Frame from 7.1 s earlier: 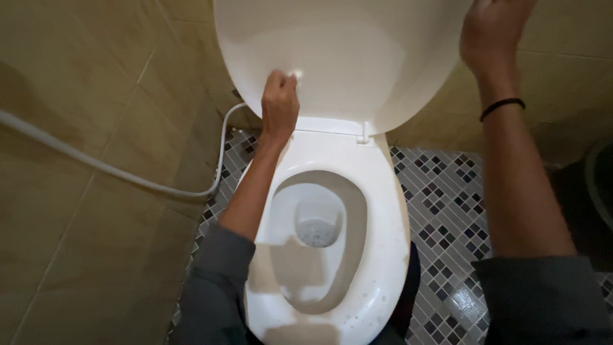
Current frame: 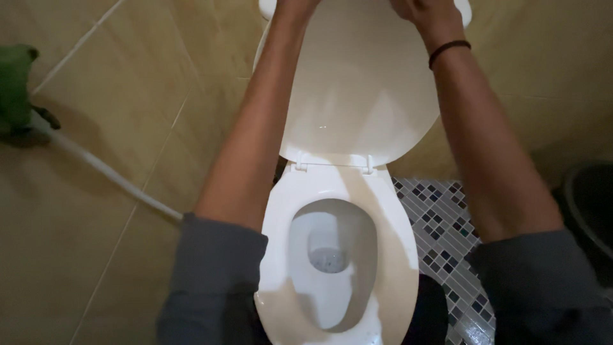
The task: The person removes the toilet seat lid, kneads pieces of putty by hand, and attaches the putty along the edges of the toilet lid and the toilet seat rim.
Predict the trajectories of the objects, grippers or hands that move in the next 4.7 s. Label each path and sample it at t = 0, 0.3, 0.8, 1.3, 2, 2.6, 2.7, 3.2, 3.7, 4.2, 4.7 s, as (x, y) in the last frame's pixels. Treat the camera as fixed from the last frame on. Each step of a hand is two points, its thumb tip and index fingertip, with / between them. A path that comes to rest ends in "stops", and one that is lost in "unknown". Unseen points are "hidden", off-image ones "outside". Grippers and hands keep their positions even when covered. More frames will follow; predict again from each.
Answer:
white tissue wad: hidden hidden (383, 118) (336, 284) (338, 253) (339, 227) (339, 229) (350, 238) (332, 242) stops

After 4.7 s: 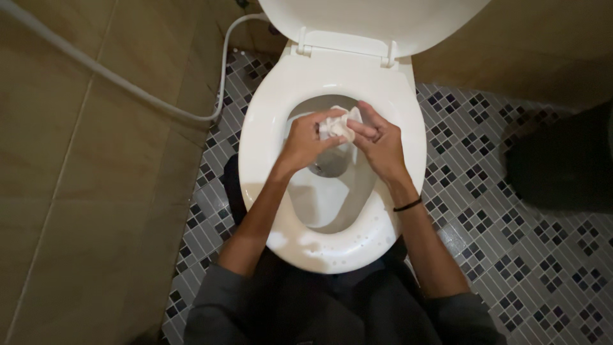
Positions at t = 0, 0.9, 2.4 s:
right hand: (352, 135)/(359, 105) (350, 131)/(346, 120) (361, 127)/(361, 109)

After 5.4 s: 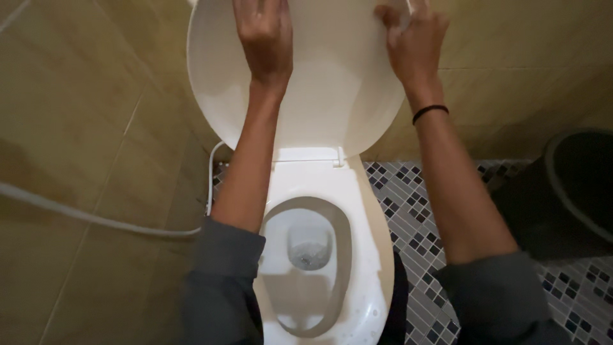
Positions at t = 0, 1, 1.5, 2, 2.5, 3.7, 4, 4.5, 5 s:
right hand: (387, 7)/outside (390, 8)/outside (396, 14)/outside (402, 18)/outside (405, 25)/outside (400, 35)/outside (398, 37)/outside (401, 35)/outside (402, 40)/outside

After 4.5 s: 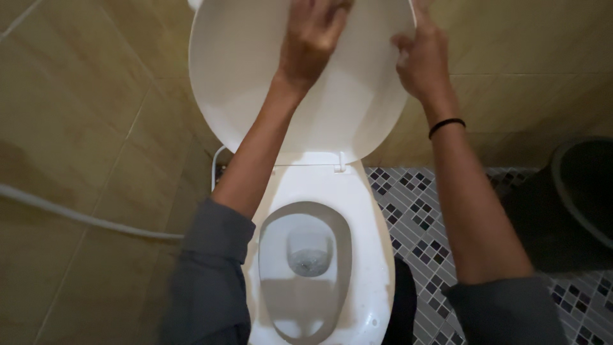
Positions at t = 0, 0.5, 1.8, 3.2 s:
left hand: (337, 18)/(342, 11) (333, 1)/outside outside (189, 49)/(179, 27)
right hand: (403, 44)/outside (404, 49)/outside (330, 44)/(317, 30) outside/(320, 2)

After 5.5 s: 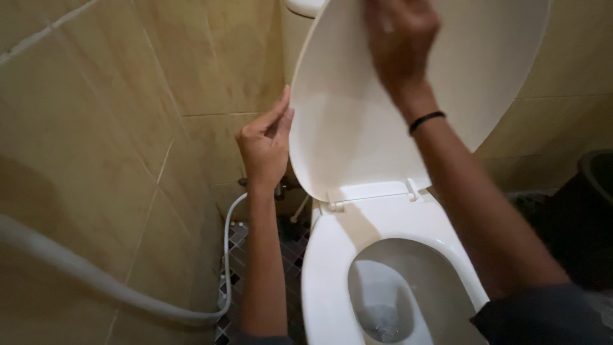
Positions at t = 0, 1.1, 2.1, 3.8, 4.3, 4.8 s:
white tissue wad: hidden (305, 103) (300, 91) hidden hidden hidden
left hand: (291, 108)/(283, 87) (291, 113)/(286, 91) (287, 114)/(281, 98) (331, 123)/(333, 98) (338, 127)/(342, 116) (338, 125)/(340, 115)

